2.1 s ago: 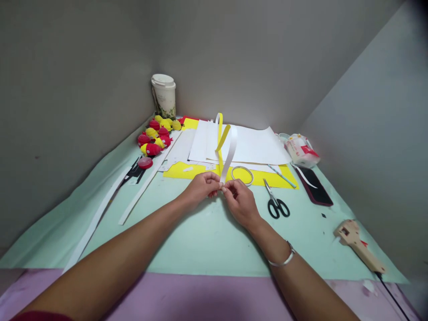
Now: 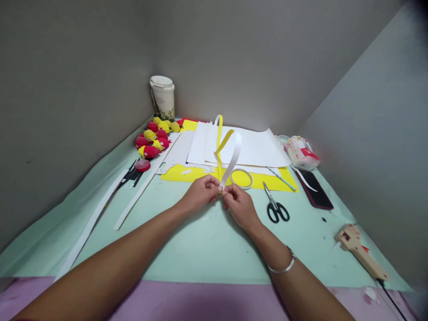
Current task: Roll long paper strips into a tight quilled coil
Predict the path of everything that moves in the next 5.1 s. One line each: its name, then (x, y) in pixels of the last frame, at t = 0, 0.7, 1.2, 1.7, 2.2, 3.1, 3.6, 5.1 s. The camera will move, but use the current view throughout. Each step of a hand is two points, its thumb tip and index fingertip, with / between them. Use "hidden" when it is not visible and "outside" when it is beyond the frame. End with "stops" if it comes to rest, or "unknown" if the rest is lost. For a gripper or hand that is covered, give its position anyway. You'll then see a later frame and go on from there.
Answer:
left hand: (223, 189)/(219, 187) (226, 190)/(220, 194) (224, 189)/(218, 196) (223, 186)/(216, 192) stops

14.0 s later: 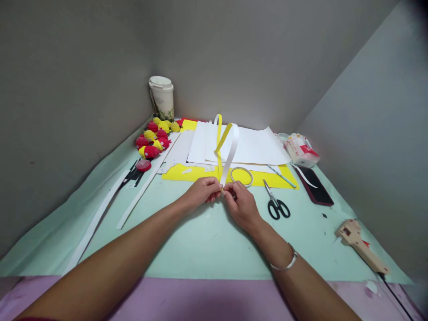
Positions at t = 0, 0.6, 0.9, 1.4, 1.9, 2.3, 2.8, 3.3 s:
left hand: (224, 187)/(219, 192) (224, 186)/(220, 194) (224, 185)/(219, 195) (223, 186)/(219, 196) (223, 186)/(219, 196) (220, 189)/(218, 195) (221, 188)/(219, 190) (221, 129)/(228, 148)
right hand: (226, 192)/(224, 193) (226, 191)/(225, 193) (226, 191)/(225, 193) (225, 192)/(224, 193) (225, 193)/(223, 194) (224, 193)/(222, 195) (223, 195)/(221, 197) (215, 208)/(215, 209)

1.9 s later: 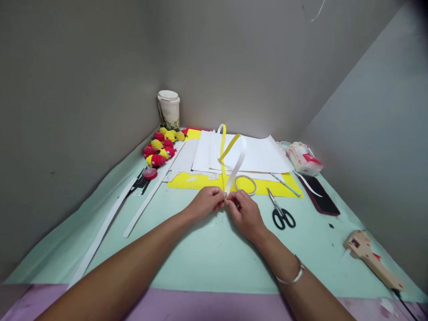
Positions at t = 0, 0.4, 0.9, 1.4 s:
left hand: (228, 195)/(223, 204) (225, 197)/(223, 204) (226, 197)/(223, 199) (225, 139)/(233, 157)
right hand: (230, 202)/(227, 203) (229, 202)/(227, 204) (228, 204)/(226, 206) (220, 217)/(219, 218)

